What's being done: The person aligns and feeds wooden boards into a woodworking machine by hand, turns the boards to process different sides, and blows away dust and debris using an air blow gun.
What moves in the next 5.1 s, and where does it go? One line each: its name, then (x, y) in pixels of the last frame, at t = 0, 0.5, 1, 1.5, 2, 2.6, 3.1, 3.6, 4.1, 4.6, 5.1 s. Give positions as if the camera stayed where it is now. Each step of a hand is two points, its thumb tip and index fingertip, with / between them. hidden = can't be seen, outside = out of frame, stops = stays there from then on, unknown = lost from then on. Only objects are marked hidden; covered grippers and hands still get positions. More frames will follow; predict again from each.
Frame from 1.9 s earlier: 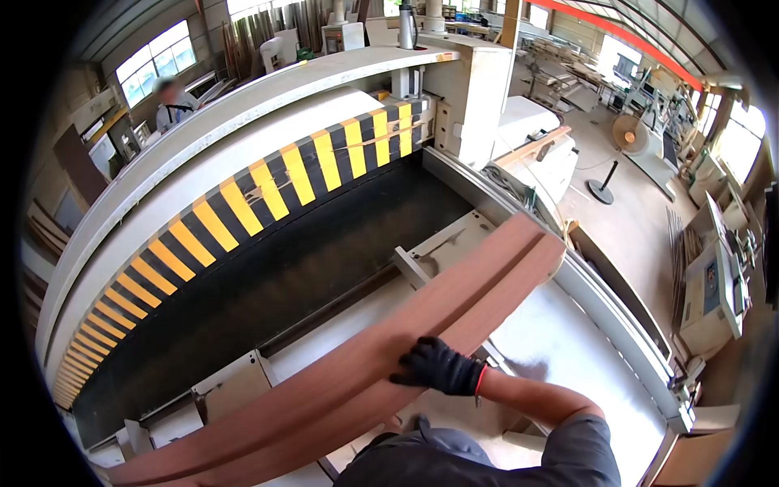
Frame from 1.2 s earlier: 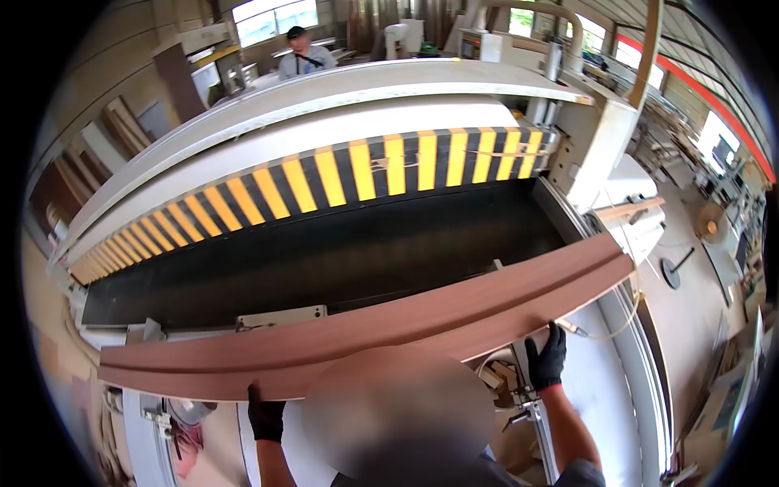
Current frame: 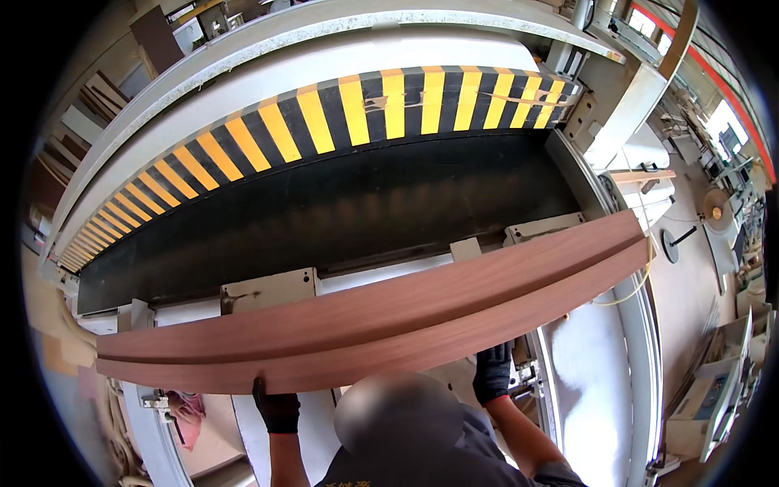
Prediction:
stack of long reddish-brown boards: (383, 328) (353, 327) (351, 324) (357, 329) (375, 328) stops
left hand: (255, 377)/(265, 362) (254, 379)/(268, 362) (213, 377)/(222, 361) (215, 376)/(222, 360) (215, 378)/(219, 362) (216, 393)/(221, 374) (239, 435)/(229, 433) (241, 435)/(234, 433) (192, 358)/(203, 337) (242, 311)/(252, 300) (231, 312)/(245, 302)
right hand: (481, 358)/(479, 334) (514, 348)/(516, 340) (541, 312)/(519, 329) (593, 333)/(577, 343) (584, 337)/(584, 336) (574, 337)/(574, 337) (558, 347)/(575, 331) (557, 347)/(572, 331) (552, 356)/(567, 338) (555, 356)/(566, 342) (551, 358)/(563, 345)

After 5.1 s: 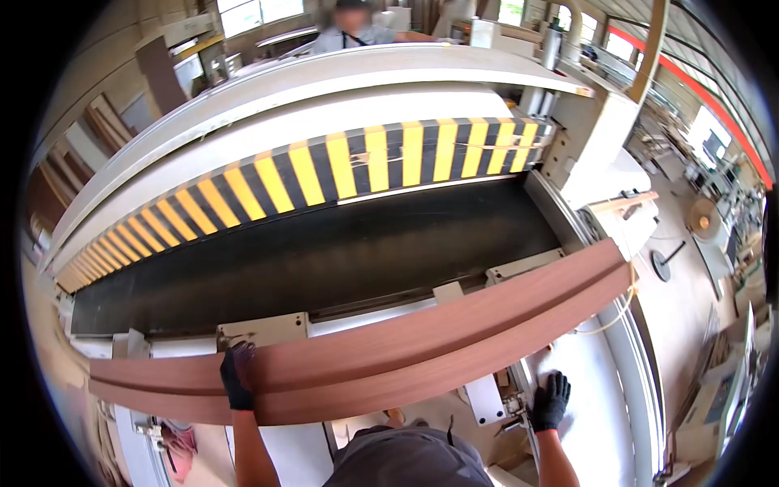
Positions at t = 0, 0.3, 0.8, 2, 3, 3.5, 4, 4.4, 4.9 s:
orange air blow gun: (550, 346) (550, 346) (550, 346) (550, 346) (616, 364) (549, 303) (550, 296) (542, 292) (543, 294)
left hand: (230, 344)/(244, 336) (229, 345)/(245, 338) (234, 345)/(248, 338) (240, 345)/(251, 340) (246, 345)/(255, 341) (254, 348)/(258, 342) (251, 347)/(258, 345) (255, 349)/(260, 344) (240, 348)/(244, 335)
right hand: (541, 391)/(553, 378) (541, 392)/(553, 377) (542, 391)/(554, 376) (550, 379)/(563, 363) (612, 365)/(623, 356) (549, 303)/(551, 289) stops

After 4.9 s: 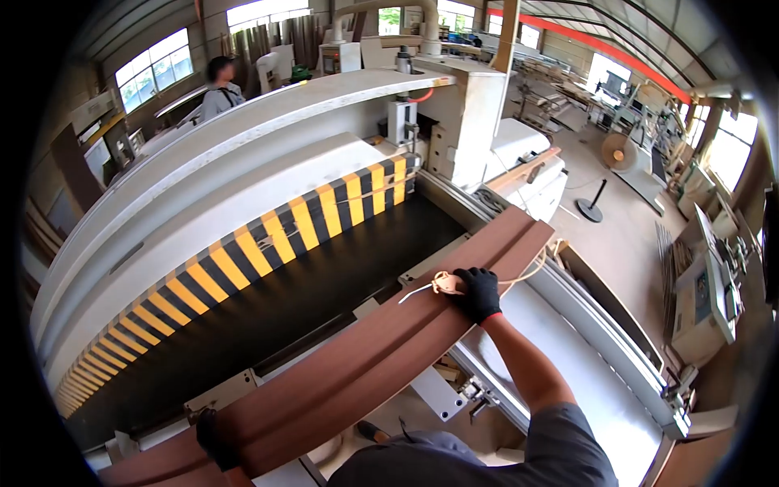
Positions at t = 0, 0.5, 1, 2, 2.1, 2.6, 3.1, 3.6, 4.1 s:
stack of long reddish-brown boards: (351, 381) (351, 381) (351, 381) (220, 429) (196, 438) (144, 420) (145, 404) (130, 400) (241, 297)
orange air blow gun: (446, 284) (505, 261) (446, 300) (446, 296) (453, 289) (418, 283) (369, 251) (267, 296) (367, 231)
left hand: (208, 419)/(206, 407) (220, 414)/(219, 408) (229, 418)/(225, 417) (200, 466)/(184, 473) (192, 459)/(177, 468) (166, 428)/(151, 433) (161, 415)/(151, 414) (161, 416)/(154, 412) (155, 421)/(151, 415)
right hand: (453, 290)/(460, 272) (507, 270)/(508, 246) (451, 302)/(454, 277) (431, 298)/(436, 276) (461, 293)/(465, 278) (430, 291)/(428, 282) (378, 257)/(376, 235) (282, 298)/(278, 284) (379, 261)/(383, 217)

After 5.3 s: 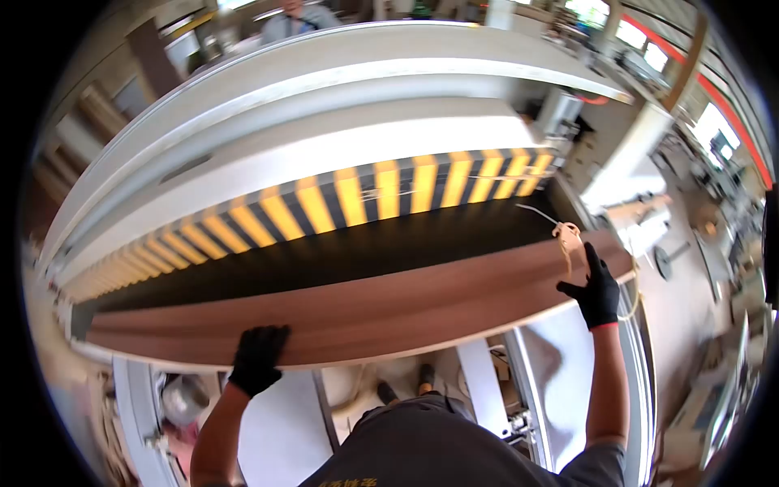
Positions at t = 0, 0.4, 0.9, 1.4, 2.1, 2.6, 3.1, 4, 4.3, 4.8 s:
stack of long reddish-brown boards: (371, 317) (387, 290) (385, 278) (377, 277) (370, 280) (392, 283) (358, 305) (372, 295) (366, 291) (366, 291)
orange air blow gun: (568, 237) (639, 294) (606, 329) (569, 324) (539, 330) (574, 281) (521, 225) (533, 267) (563, 320) (570, 356)
left hand: (278, 368)/(286, 326) (258, 350)/(267, 310) (258, 342)/(264, 305) (274, 335)/(268, 299) (327, 325)/(319, 298) (438, 303)/(441, 281) (432, 294)/(430, 276) (432, 294)/(431, 277) (413, 320)/(412, 290) (350, 327)/(341, 301)
right hand: (562, 285)/(590, 242) (620, 325)/(652, 303) (582, 361)/(617, 336) (551, 355)/(584, 329) (521, 357)/(550, 336) (559, 312)/(584, 289) (530, 244)/(532, 226) (536, 293)/(546, 270) (552, 346)/(581, 320) (467, 378)/(486, 350)

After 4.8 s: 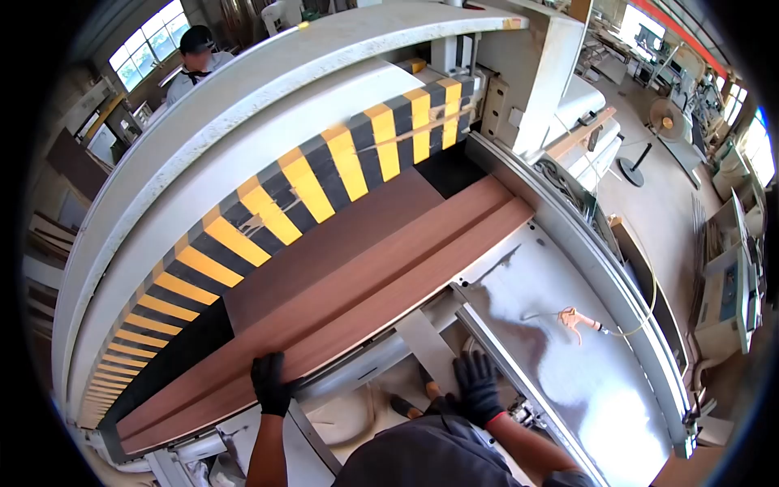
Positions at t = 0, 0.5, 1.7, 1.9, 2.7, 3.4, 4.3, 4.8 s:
stack of long reddish-brown boards: (335, 310) (335, 310) (310, 341) (325, 333) (329, 262) (335, 262) (327, 294) (302, 332)
grey metal flip stop arm: (436, 357) (436, 357) (436, 357) (436, 357) (487, 368) (506, 360) (452, 328) (452, 328)
left hand: (300, 378)/(277, 354) (299, 384)/(276, 362) (300, 381)/(281, 361) (300, 376)/(281, 353) (287, 353)/(268, 331) (290, 369)/(270, 344) (306, 378)/(284, 360) (294, 367)/(276, 355)
right hand: (451, 394)/(461, 356) (447, 391)/(439, 364) (354, 303)/(354, 285) (368, 325)/(373, 292) (467, 357)/(461, 333) (487, 336)/(482, 323) (431, 333)/(426, 303) (391, 324)/(385, 304)

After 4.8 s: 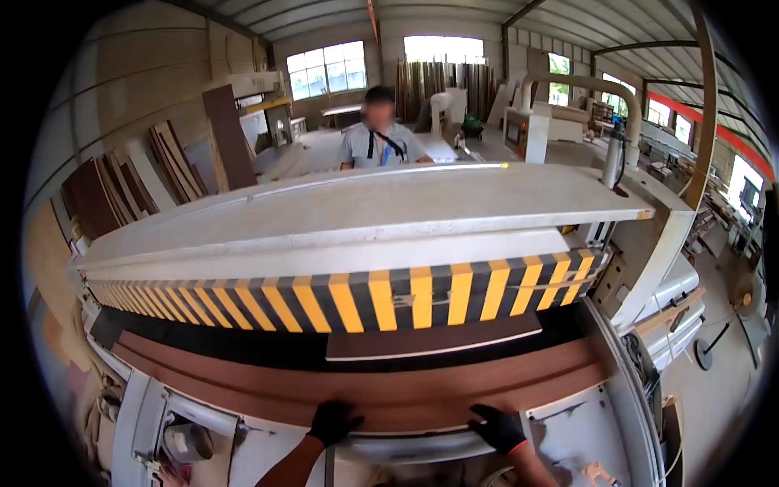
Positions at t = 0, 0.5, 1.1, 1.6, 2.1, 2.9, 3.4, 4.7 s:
stack of long reddish-brown boards: (371, 399) (367, 403) (340, 404) (363, 407) (383, 411) stops
left hand: (362, 420)/(351, 404) (356, 415)/(350, 412) (352, 412)/(349, 408) (352, 411)/(349, 408) (326, 400)/(325, 396) (344, 370)/(332, 360) (392, 388)/(378, 366) (390, 387)/(374, 366)
right hand: (467, 425)/(469, 409) (450, 428)/(457, 403) (451, 426)/(455, 402) (449, 421)/(457, 400) (496, 381)/(500, 371) (524, 343)/(526, 336) (508, 379)/(516, 367) (506, 446)/(530, 425)

